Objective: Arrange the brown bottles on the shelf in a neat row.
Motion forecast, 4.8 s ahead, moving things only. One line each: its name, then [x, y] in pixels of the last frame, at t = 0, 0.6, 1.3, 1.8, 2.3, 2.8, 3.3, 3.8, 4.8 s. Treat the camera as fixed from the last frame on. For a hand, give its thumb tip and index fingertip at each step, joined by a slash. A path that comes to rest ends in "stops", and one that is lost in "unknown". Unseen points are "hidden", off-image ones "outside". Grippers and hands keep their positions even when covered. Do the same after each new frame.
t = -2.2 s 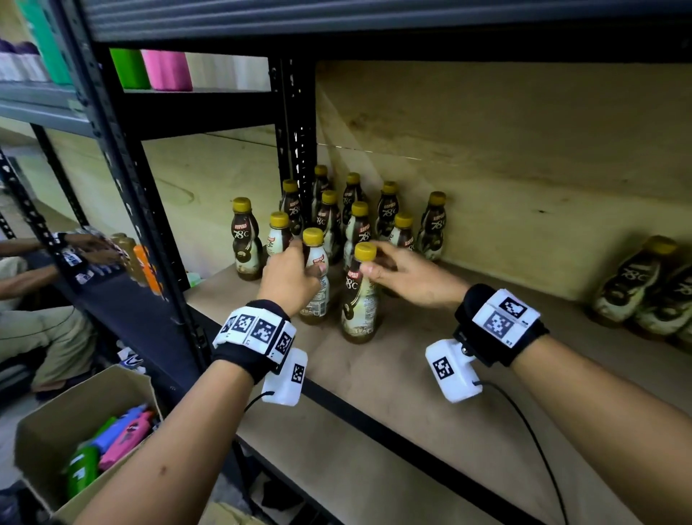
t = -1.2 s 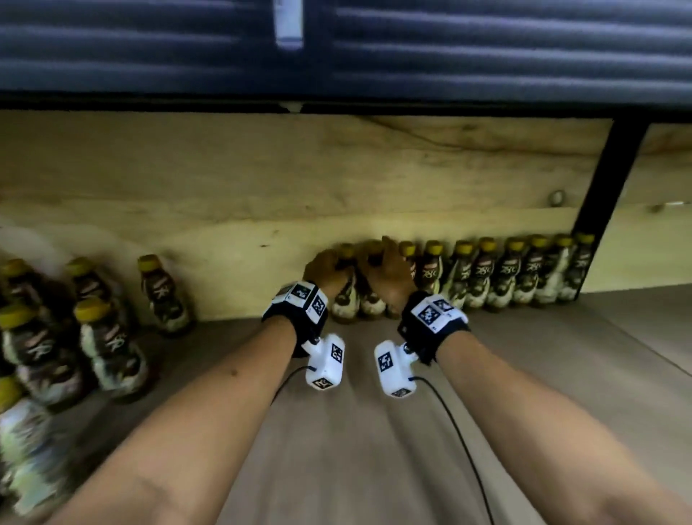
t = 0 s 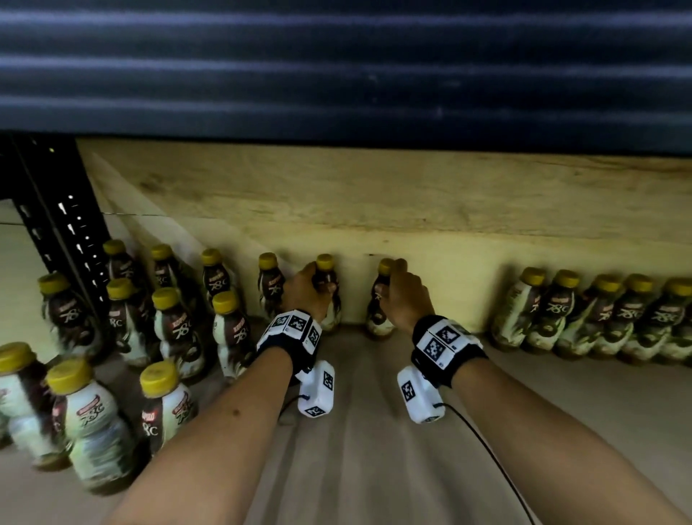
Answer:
brown coffee bottle with yellow cap: [519, 308] [519, 308] [522, 310] [512, 320] [376, 349] [312, 352] [311, 353] [311, 356] [307, 361]
brown coffee bottle with yellow cap: [552, 311] [552, 311] [557, 316] [547, 328] [423, 357] [376, 355] [374, 360] [377, 361] [384, 368]
left hand: [325, 281]/[323, 264] [330, 277]/[320, 261] [515, 293]/[503, 273] [517, 320]/[515, 306] [377, 342]/[378, 326] [320, 341]/[316, 321] [323, 341]/[317, 321] [322, 343]/[316, 324] [320, 344]/[316, 327]
right hand: [381, 291]/[397, 263] [384, 285]/[404, 272] [557, 311]/[567, 283] [537, 328]/[546, 321] [413, 339]/[416, 344] [365, 337]/[374, 325] [361, 341]/[379, 329] [362, 340]/[385, 333] [369, 342]/[396, 341]

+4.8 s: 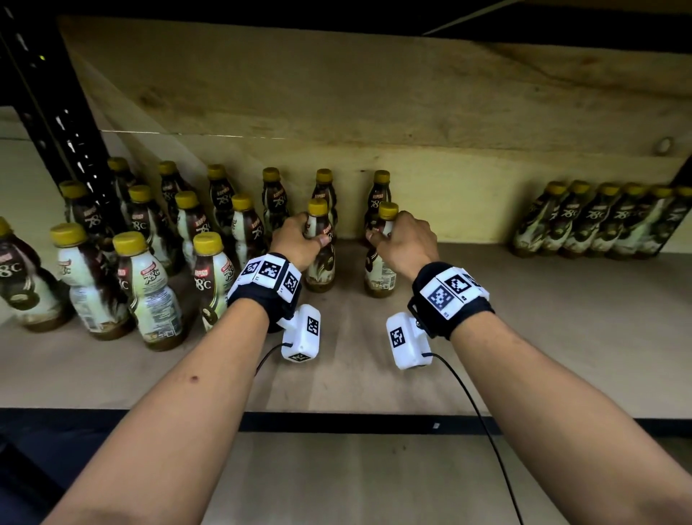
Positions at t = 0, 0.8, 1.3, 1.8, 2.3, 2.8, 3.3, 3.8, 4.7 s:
brown coffee bottle with yellow cap: [540, 219] [542, 218] [543, 217] [529, 230] [459, 273] [349, 292] [316, 295] [306, 297] [304, 300]
brown coffee bottle with yellow cap: [564, 218] [560, 219] [558, 220] [550, 240] [497, 286] [390, 298] [380, 297] stops
left hand: [328, 236]/[322, 225] [480, 184]/[479, 172] [566, 203]/[545, 195] [548, 214]/[539, 212] [486, 255]/[472, 249] [367, 266]/[359, 258] [332, 267]/[330, 250] [321, 268]/[321, 253] [316, 270]/[312, 253]
right hand: [369, 229]/[390, 232] [527, 197]/[532, 201] [578, 200]/[585, 184] [567, 216]/[570, 215] [495, 251]/[501, 262] [380, 268]/[389, 262] [368, 268]/[384, 272] [370, 269]/[379, 268] [372, 269]/[378, 266]

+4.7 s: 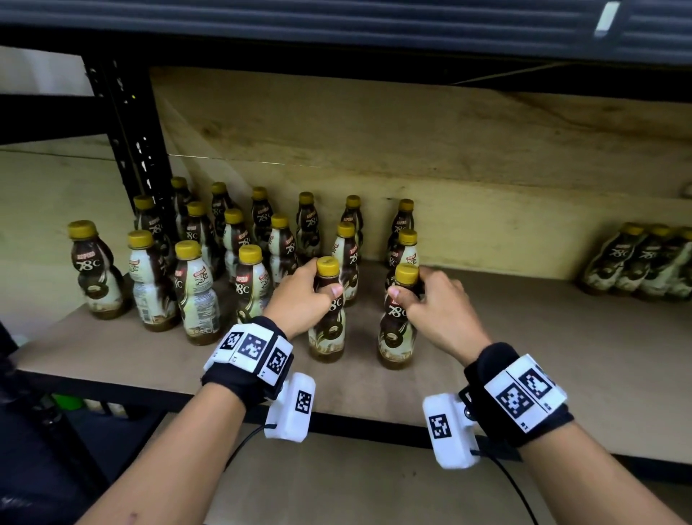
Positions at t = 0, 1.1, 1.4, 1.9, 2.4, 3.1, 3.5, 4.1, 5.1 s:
brown coffee bottle with yellow cap: [399, 317] [398, 302] stops
brown coffee bottle with yellow cap: [612, 259] [612, 259] [612, 259] [596, 257] [478, 244] [464, 236] [495, 235] [560, 234] [560, 234]
brown coffee bottle with yellow cap: [641, 261] [641, 261] [641, 261] [617, 263] [509, 253] [507, 246] [507, 244] [507, 244] hidden
brown coffee bottle with yellow cap: [667, 263] [667, 263] [667, 263] [667, 263] [667, 263] [667, 263] [667, 263] [667, 263] [523, 277]
brown coffee bottle with yellow cap: outside outside outside outside outside outside outside outside [568, 279]
left hand: [339, 284]/[337, 268] [594, 274]/[586, 267] [620, 257]/[604, 245] [611, 249]/[597, 239] [485, 228]/[467, 222] [461, 225]/[443, 211] [490, 195]/[479, 170] [662, 257]/[651, 250] [547, 281]/[532, 269]
right hand: [390, 286]/[396, 285] [617, 273]/[624, 277] [658, 248]/[658, 240] [615, 255]/[625, 245] [512, 240]/[513, 240] [507, 233]/[514, 229] [524, 221]/[535, 212] outside [556, 292]/[550, 275]

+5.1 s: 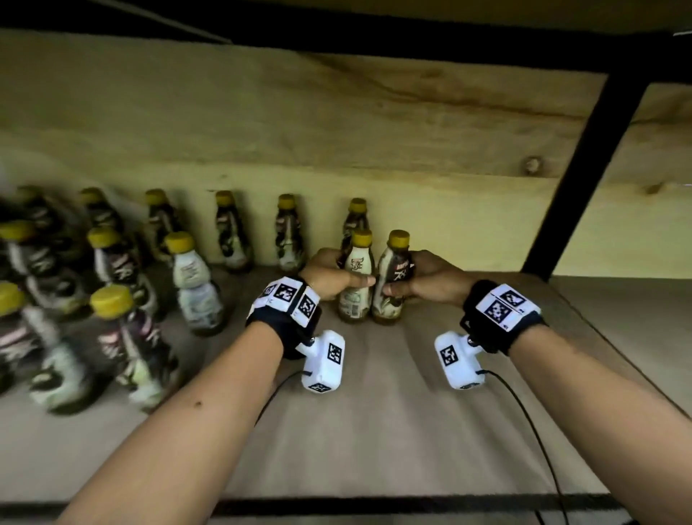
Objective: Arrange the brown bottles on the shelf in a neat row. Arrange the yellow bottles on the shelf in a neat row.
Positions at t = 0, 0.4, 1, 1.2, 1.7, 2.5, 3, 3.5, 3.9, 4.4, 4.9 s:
brown coffee bottle with yellow cap: [357, 276] [283, 280] [280, 282] [281, 283] [283, 284] [284, 282] [310, 274] [310, 274] [310, 274] [310, 274] hidden
brown coffee bottle with yellow cap: [393, 277] [324, 284] [352, 287] [359, 285] [360, 282] [359, 286] [386, 280] [386, 280] [386, 280] [386, 280] hidden
left hand: [373, 281]/[365, 267] [295, 282]/[281, 256] [290, 284]/[277, 263] [289, 292]/[276, 273] [297, 291]/[279, 276] [292, 293]/[267, 269] [239, 396]/[250, 370] outside outside [175, 497]/[180, 481] [181, 468]/[183, 453]
right hand: [381, 292]/[377, 274] [306, 297]/[311, 279] [331, 301]/[339, 284] [341, 302]/[341, 287] [343, 304]/[349, 271] [341, 303]/[360, 278] [292, 410]/[308, 410] outside outside [220, 491]/[234, 467] [207, 460]/[218, 447]

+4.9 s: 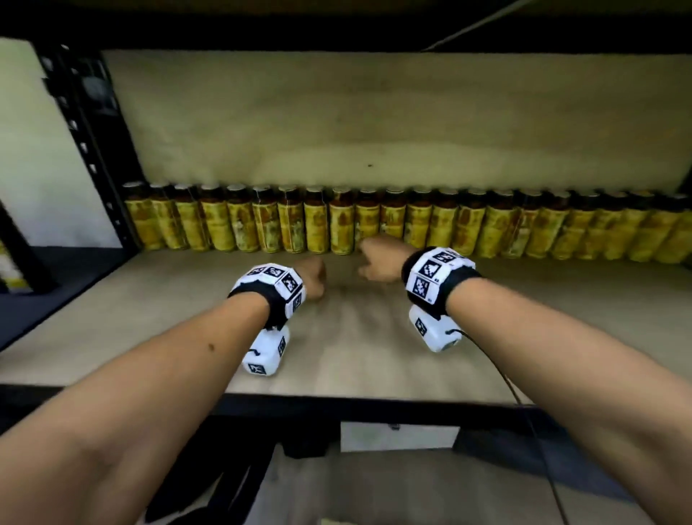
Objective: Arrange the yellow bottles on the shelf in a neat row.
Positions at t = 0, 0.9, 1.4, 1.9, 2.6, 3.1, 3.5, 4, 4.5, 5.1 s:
yellow bottle with white lid: [142, 215] [142, 215] [142, 215] [142, 215] [142, 215] [142, 215] [142, 215] [144, 210] [163, 212] [154, 210]
yellow bottle with white lid: [166, 217] [166, 217] [166, 217] [166, 217] [166, 217] [157, 197] [196, 217] [197, 227] [197, 227] [201, 217]
yellow bottle with white lid: [191, 218] [191, 218] [191, 218] [187, 229] [124, 257] stops
yellow bottle with white lid: [217, 218] [217, 218] [217, 218] [210, 228] [159, 250] stops
left hand: [321, 287]/[317, 279] [142, 326]/[137, 308] [173, 202]/[187, 184] [181, 215]/[179, 203] [136, 241]/[117, 223] [134, 236]/[117, 231] [135, 234]/[114, 229] [137, 236]/[119, 230] [132, 238]/[118, 227] [132, 236]/[113, 224]
right hand: [358, 269]/[366, 261] [229, 316]/[234, 289] [214, 194]/[221, 191] [201, 218]/[202, 205] [140, 221]/[158, 191] [134, 198]/[160, 169] [186, 204]/[201, 187] [138, 200]/[130, 172] [149, 198]/[165, 187] [205, 210]/[195, 191]

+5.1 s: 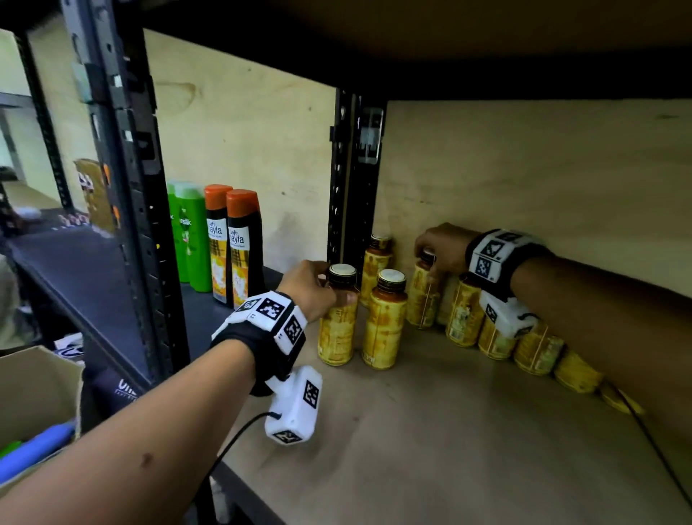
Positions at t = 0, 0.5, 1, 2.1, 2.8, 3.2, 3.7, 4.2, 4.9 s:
yellow bottle with white lid: [338, 316] [340, 319] [338, 306] [333, 299] [341, 301] stops
yellow bottle with white lid: [385, 320] [385, 320] [393, 323] [391, 323] [401, 312] stops
yellow bottle with white lid: [466, 311] [466, 311] [466, 311] [466, 311] [466, 311] [486, 308] [520, 323] [439, 418] [258, 358]
yellow bottle with white lid: [497, 336] [497, 336] [497, 336] [497, 336] [497, 336] [533, 332] [601, 369] [540, 478] [315, 411]
left hand: [357, 298]/[339, 276] [368, 298]/[340, 278] [356, 284]/[343, 266] [347, 278]/[338, 267] [369, 246]/[364, 219] [478, 280]/[466, 257] [515, 306]/[507, 292] [443, 371]/[426, 325] [283, 309]/[273, 286]
right hand: [428, 281]/[421, 255] [414, 283]/[409, 241] [374, 314]/[387, 289] [372, 312]/[394, 290] [482, 290]/[506, 253] [515, 311]/[506, 273] [539, 365]/[552, 328] [460, 376]/[464, 351] [315, 337]/[330, 330]

